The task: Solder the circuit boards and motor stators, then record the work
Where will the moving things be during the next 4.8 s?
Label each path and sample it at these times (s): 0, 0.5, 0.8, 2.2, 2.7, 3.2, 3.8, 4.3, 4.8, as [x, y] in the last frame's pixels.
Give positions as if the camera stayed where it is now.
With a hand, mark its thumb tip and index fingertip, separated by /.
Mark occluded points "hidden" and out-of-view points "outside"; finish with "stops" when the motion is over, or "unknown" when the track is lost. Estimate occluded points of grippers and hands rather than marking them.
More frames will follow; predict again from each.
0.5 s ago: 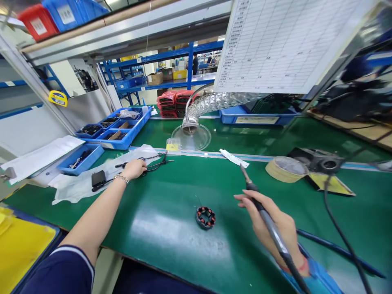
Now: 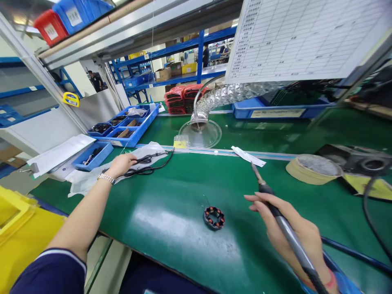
soldering iron: [279, 217] [271, 220] [271, 218] [243, 244] [247, 249] [256, 252] [242, 247] [239, 249] [290, 239]
black power cord with stripped leads: [140, 171] [134, 172] [127, 186] [143, 215] [144, 216] [142, 212] [141, 211] [141, 212] [143, 201]
left hand: [136, 162]/[137, 162] [167, 166]/[165, 168] [157, 203]/[158, 206] [192, 222]/[198, 218] [209, 237]/[208, 248] [203, 230]/[201, 239] [204, 230]/[205, 242] [204, 231]/[206, 241] [204, 202]/[201, 210]
right hand: [256, 206]/[254, 197] [247, 207]/[246, 194] [244, 208]/[244, 192] [220, 238]/[214, 220] [216, 238]/[215, 218] [219, 238]/[221, 217] [215, 236]/[212, 216] [217, 237]/[210, 217] [251, 212]/[243, 201]

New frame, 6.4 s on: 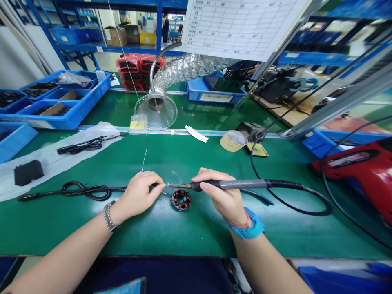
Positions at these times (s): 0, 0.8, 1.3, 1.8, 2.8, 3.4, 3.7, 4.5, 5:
soldering iron: [224, 185] [225, 184] [228, 184] [231, 187] [190, 192] [191, 196] [190, 198] [188, 207] [197, 207]
black power cord with stripped leads: [92, 192] [92, 192] [91, 192] [92, 192] [84, 197] [85, 198] [85, 198] [86, 198] [89, 199]
left hand: [164, 185]/[162, 190] [164, 184]/[163, 190] [165, 184]/[163, 190] [164, 184]/[163, 189] [163, 190]/[159, 200] [163, 189]/[162, 197] [163, 191]/[161, 198] [162, 193]/[160, 202] [164, 196]/[162, 205]
right hand: [199, 182]/[193, 183] [201, 182]/[196, 182] [204, 182]/[198, 181] [202, 179]/[198, 173] [168, 191]/[167, 177] [168, 192]/[168, 180] [171, 192]/[167, 182] [175, 200]/[168, 190] [178, 199]/[173, 186]

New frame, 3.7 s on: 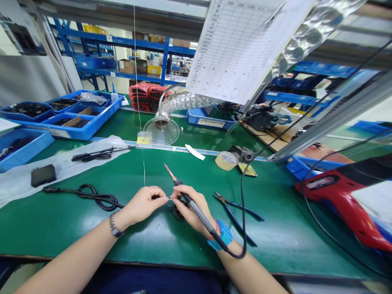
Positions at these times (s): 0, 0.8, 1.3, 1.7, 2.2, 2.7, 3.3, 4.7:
soldering iron: [192, 204] [190, 213] [198, 213] [236, 222] [233, 225] [232, 224] [234, 222] [193, 220]
right hand: [175, 199]/[173, 189] [178, 208]/[174, 197] [181, 206]/[178, 194] [211, 212]/[205, 209] [207, 217]/[203, 216] [206, 218]/[201, 216] [209, 216]/[204, 214] [178, 209]/[175, 202]

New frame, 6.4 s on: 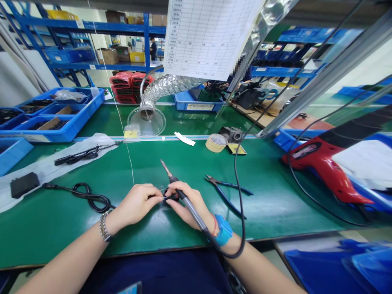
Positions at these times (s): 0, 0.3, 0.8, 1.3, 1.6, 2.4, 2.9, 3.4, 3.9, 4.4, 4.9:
soldering iron: [187, 203] [186, 205] [216, 207] [216, 205] [214, 205] [218, 203] [222, 202] [251, 175] [246, 150] [244, 138] [241, 137]
left hand: [163, 196]/[164, 203] [163, 196]/[164, 203] [162, 199]/[162, 206] [162, 198]/[161, 206] [163, 198]/[162, 206] [163, 198]/[163, 205] [163, 198]/[163, 205] [163, 198]/[162, 206] [147, 167]/[147, 163] [154, 208]/[154, 200] [147, 201]/[151, 194]
right hand: [169, 200]/[167, 188] [169, 198]/[167, 191] [197, 201]/[187, 194] [196, 203]/[187, 203] [194, 204]/[186, 202] [198, 200]/[189, 202] [203, 199]/[194, 199] [231, 167]/[229, 163] [236, 147]/[236, 144] [232, 132]/[227, 137] [171, 213]/[173, 209]

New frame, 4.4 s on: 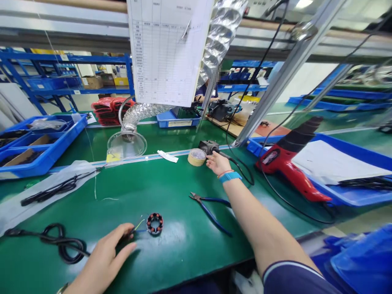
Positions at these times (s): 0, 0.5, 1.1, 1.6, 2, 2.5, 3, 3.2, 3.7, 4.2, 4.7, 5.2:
black power cord with stripped leads: [69, 245] [63, 244] [42, 245] [45, 243] [53, 254] [57, 254] [59, 253] [60, 253] [61, 252] stops
copper-wound motor stator: [155, 224] [155, 229] [164, 240] [163, 240] [160, 235] [150, 231] [151, 231] [152, 230] [154, 232] [154, 232] [154, 232] [157, 229]
left hand: [134, 241]/[135, 230] [127, 234]/[132, 224] [120, 253]/[115, 268] [120, 251]/[116, 264] [131, 244]/[124, 259] [134, 239]/[132, 251] [146, 227]/[144, 237] [146, 227]/[144, 238] [145, 230]/[147, 234] [145, 227]/[146, 235] [145, 228]/[148, 235] [140, 240]/[145, 237]
right hand: [207, 147]/[203, 152] [153, 244]/[156, 238] [154, 215]/[157, 237] [155, 214]/[160, 238] [165, 246]/[165, 237] [150, 226]/[144, 224] [154, 227]/[145, 224] [149, 226]/[145, 229] [150, 224]/[148, 229] [151, 222]/[149, 228] [151, 221]/[149, 228] [157, 236]/[153, 238]

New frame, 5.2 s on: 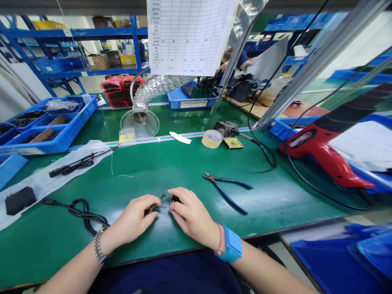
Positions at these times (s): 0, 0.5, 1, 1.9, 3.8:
black power cord with stripped leads: [90, 217] [91, 216] [91, 217] [90, 219] [143, 215]
red heat gun: [319, 145] [319, 145] [319, 145] [319, 145] [321, 138]
left hand: [157, 211]/[161, 210] [169, 208]/[172, 211] [167, 208]/[170, 211] [155, 213]/[155, 204] unknown
right hand: [173, 210]/[170, 211] [175, 206]/[173, 210] [172, 207]/[169, 208] [233, 171]/[233, 164] [322, 149]/[324, 150]

